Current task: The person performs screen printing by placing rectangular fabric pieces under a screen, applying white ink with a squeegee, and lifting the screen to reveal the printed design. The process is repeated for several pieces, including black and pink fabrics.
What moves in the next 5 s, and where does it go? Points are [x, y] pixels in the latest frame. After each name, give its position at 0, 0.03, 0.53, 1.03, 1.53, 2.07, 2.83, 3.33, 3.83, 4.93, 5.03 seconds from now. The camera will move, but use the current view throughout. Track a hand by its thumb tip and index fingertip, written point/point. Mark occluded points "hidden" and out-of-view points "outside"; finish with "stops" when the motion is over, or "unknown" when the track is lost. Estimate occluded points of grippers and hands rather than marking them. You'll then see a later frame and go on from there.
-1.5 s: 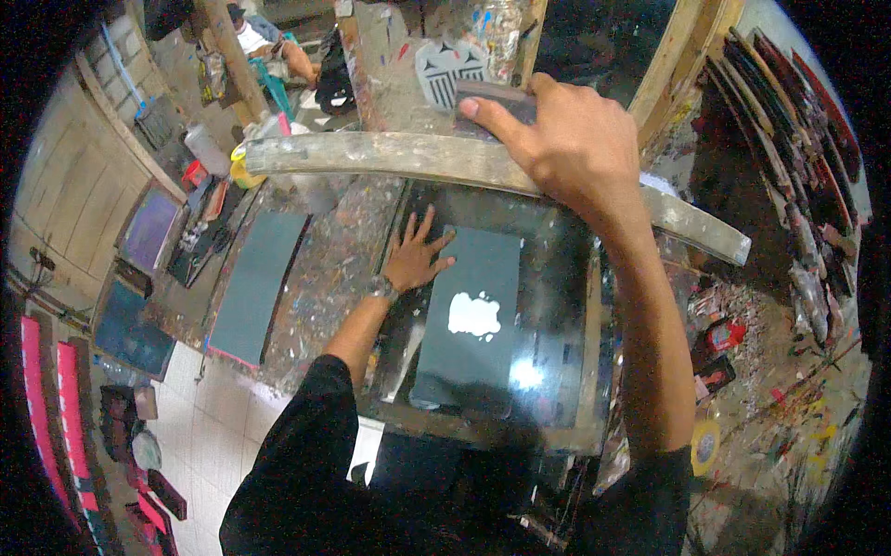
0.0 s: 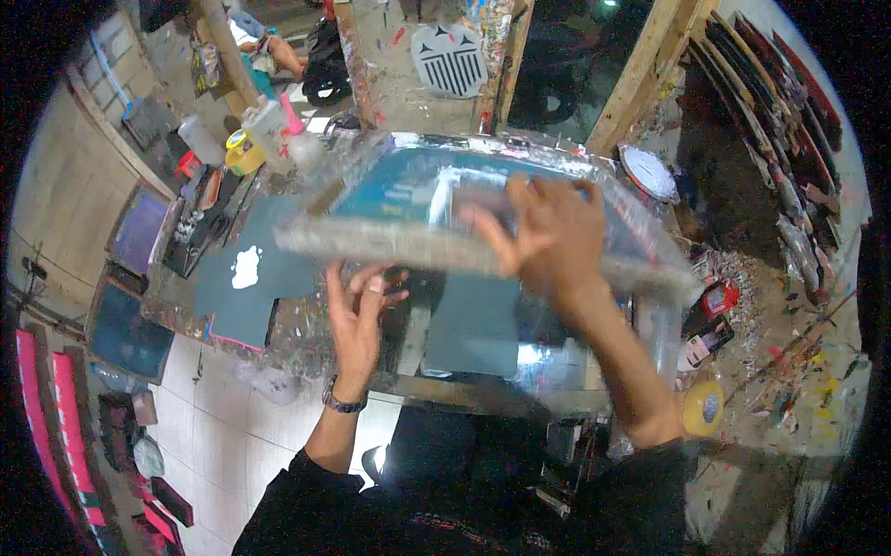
wooden screen printing frame: [487, 220] [485, 231] [480, 249] [475, 244] [473, 247] [472, 253] [502, 147] [461, 89] [490, 96] [471, 238] [470, 244]
small wooden squeegee: [490, 215] [488, 238] [479, 293] [476, 272] [481, 305] [473, 285] [513, 87] [522, 13] hidden [486, 287] [486, 292]
dark gray fabric piece: [473, 327] [473, 327] [473, 327] [473, 327] [473, 327] [473, 327] [473, 327] [315, 248] [201, 237] stops
left hand: [394, 292]/[368, 262] [389, 298]/[371, 278] [384, 341]/[381, 344] [385, 346]/[384, 352] [386, 347]/[385, 351] [382, 347]/[383, 354] [440, 213]/[425, 185] [262, 242]/[262, 245] [319, 297]/[289, 270] [398, 319]/[391, 321] [398, 331]/[385, 331]
right hand: [469, 201]/[513, 177] [469, 231]/[508, 207] [469, 298]/[482, 281] [472, 281]/[479, 260] [486, 303]/[495, 290] [474, 288]/[483, 276] [484, 102]/[539, 90] [523, 11]/[573, 5] [499, 9]/[543, 12] [479, 298]/[493, 274] [479, 312]/[487, 288]

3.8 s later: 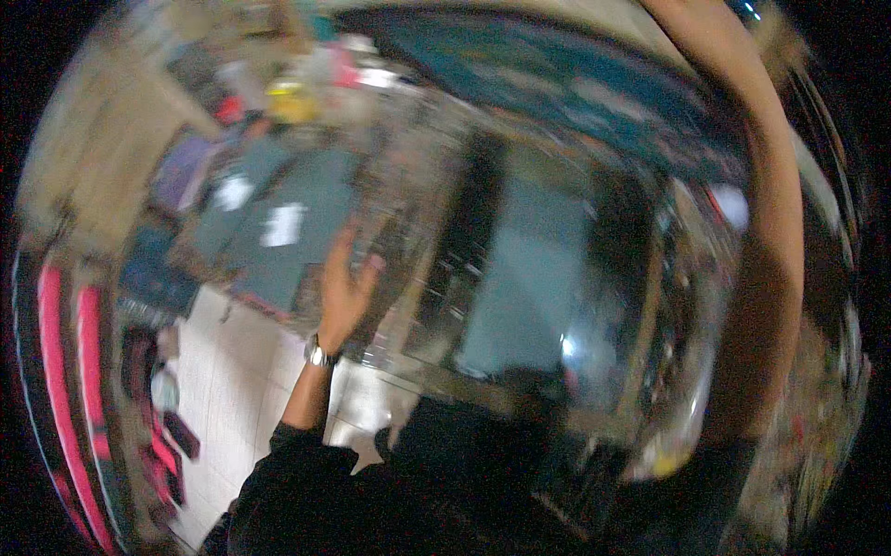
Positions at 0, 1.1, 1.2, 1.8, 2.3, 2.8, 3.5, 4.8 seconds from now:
wooden screen printing frame: [571, 83] [523, 235] [520, 240] [521, 238] [522, 247] [550, 238] [575, 91] [586, 90]
small wooden squeegee: hidden [531, 293] [530, 296] [523, 311] [526, 273] [530, 301] [651, 7] hidden
left hand: [348, 279]/[317, 246] [431, 312]/[423, 309] [429, 323]/[415, 319] [423, 335]/[423, 335] [416, 337]/[416, 341] [398, 309]/[396, 308] [485, 234]/[481, 206] [476, 372]/[493, 329]
right hand: outside [523, 304]/[540, 279] [519, 317]/[531, 292] [535, 314]/[536, 293] [532, 278]/[537, 261] [517, 306]/[562, 288] outside/[668, 7] outside

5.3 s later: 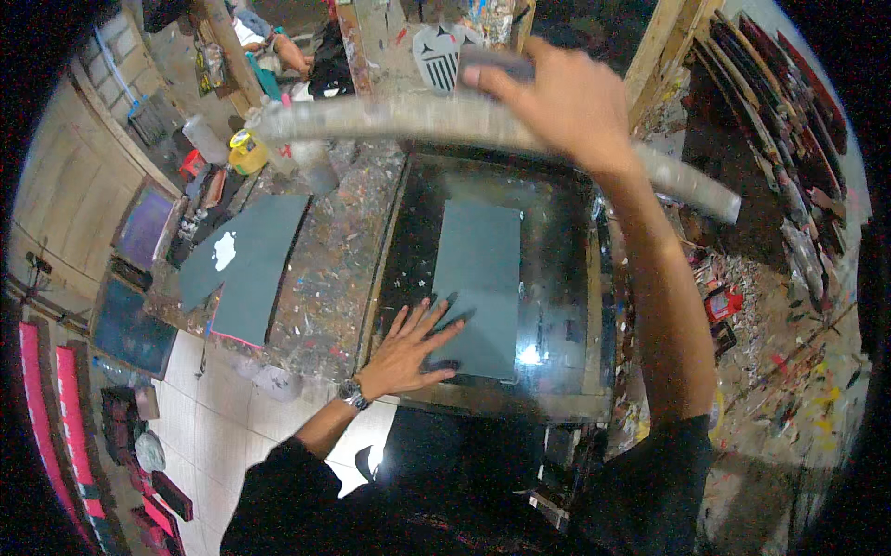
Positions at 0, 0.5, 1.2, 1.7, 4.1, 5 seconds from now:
wooden screen printing frame: [501, 132] [477, 257] [473, 252] [474, 250] hidden [480, 251]
small wooden squeegee: [497, 69] [474, 308] [477, 233] [473, 283] hidden hidden
left hand: [449, 368]/[459, 322] [382, 344]/[374, 345] [382, 347]/[381, 355] [380, 346]/[381, 352] [452, 377]/[461, 332] [384, 337]/[383, 341]
right hand: [470, 79]/[534, 75] [467, 319]/[482, 299] [473, 248]/[484, 222] [482, 282]/[480, 272] unknown

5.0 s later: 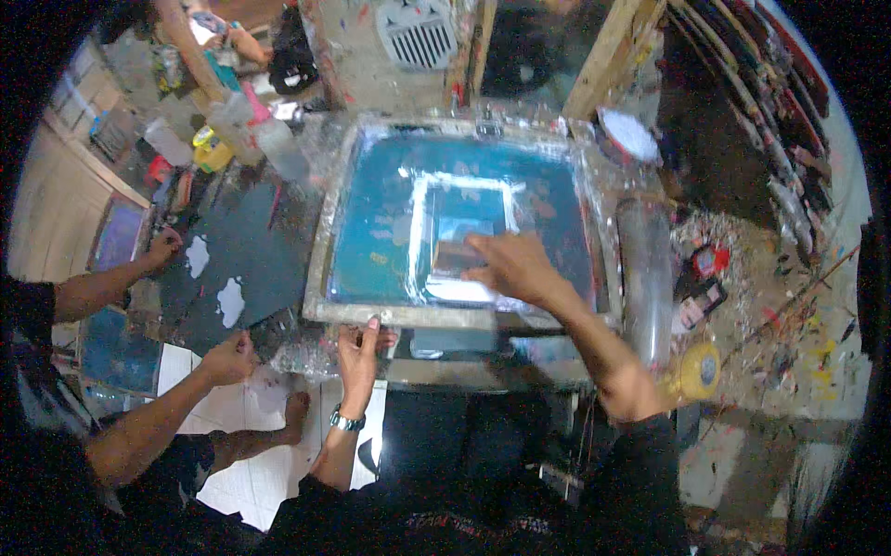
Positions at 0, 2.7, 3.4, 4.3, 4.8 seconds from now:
wooden screen printing frame: [462, 225] hidden [457, 92] [457, 225] [458, 226]
small wooden squeegee: hidden hidden [484, 37] [468, 174] [461, 237]
left hand: [371, 322]/[370, 327] [377, 314]/[358, 269] [446, 341]/[433, 290] [380, 336]/[373, 337] [379, 338]/[376, 341]

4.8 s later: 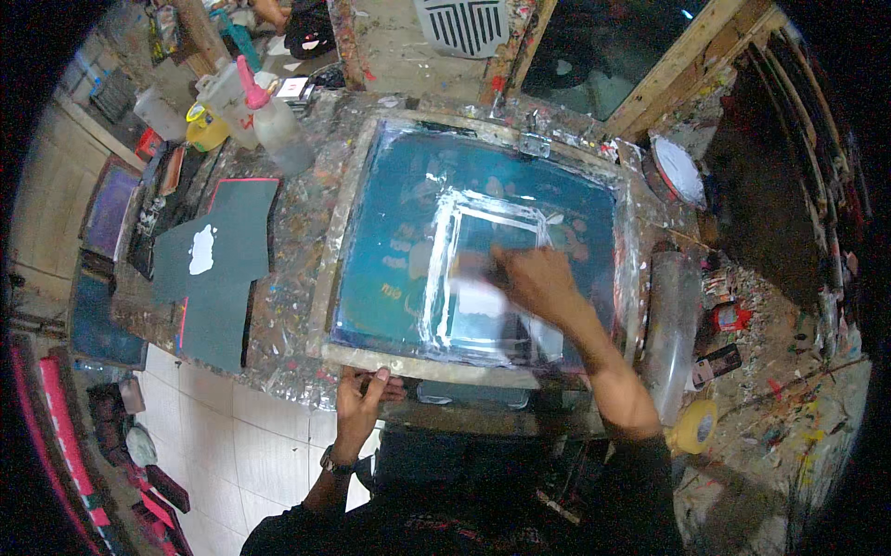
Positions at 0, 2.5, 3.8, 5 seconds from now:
wooden screen printing frame: [483, 250] [563, 82] [485, 253] [524, 261]
small wooden squeegee: [487, 267] hidden [499, 221] [518, 323]
left hand: [383, 369]/[379, 369] [457, 400]/[466, 354] [392, 365]/[395, 365] [379, 354]/[367, 344]
right hand: [494, 280]/[505, 259] outside [491, 239]/[507, 218] [498, 334]/[555, 313]

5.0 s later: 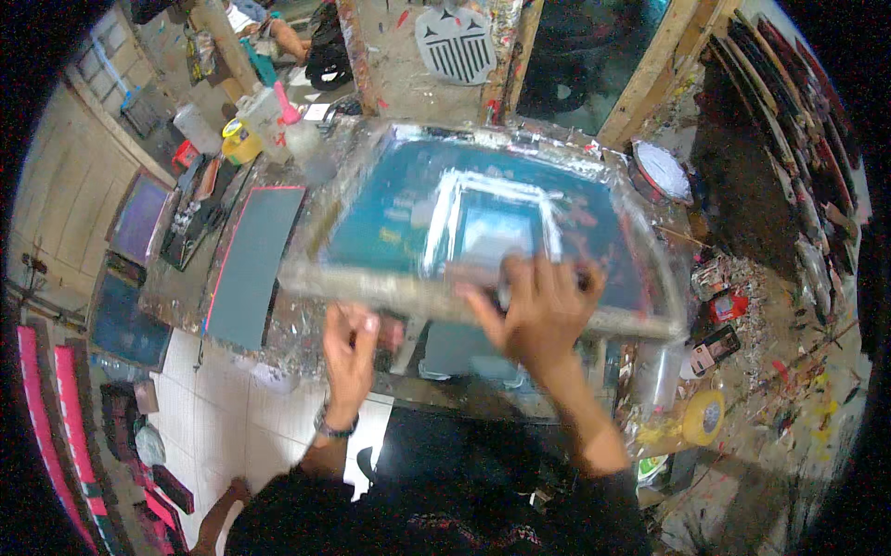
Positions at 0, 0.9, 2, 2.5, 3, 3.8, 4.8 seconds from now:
wooden screen printing frame: [487, 229] [455, 88] [490, 106] [495, 98] [500, 90] [486, 244] [470, 246]
small wooden squeegee: [484, 278] outside hidden hidden hidden [472, 293] [471, 285]
dark gray fabric piece: [466, 353] [199, 268] stops
dark gray fabric piece: [253, 264] [253, 264] [446, 285] [476, 287] [476, 285] [456, 369] [456, 369]
left hand: [373, 317]/[363, 312] [173, 312]/[165, 317] [470, 342]/[476, 323] [436, 381]/[434, 322] [439, 379]/[437, 324] [381, 326]/[373, 319] [381, 352]/[381, 354]
right hand: [469, 289]/[515, 267] outside outside unknown

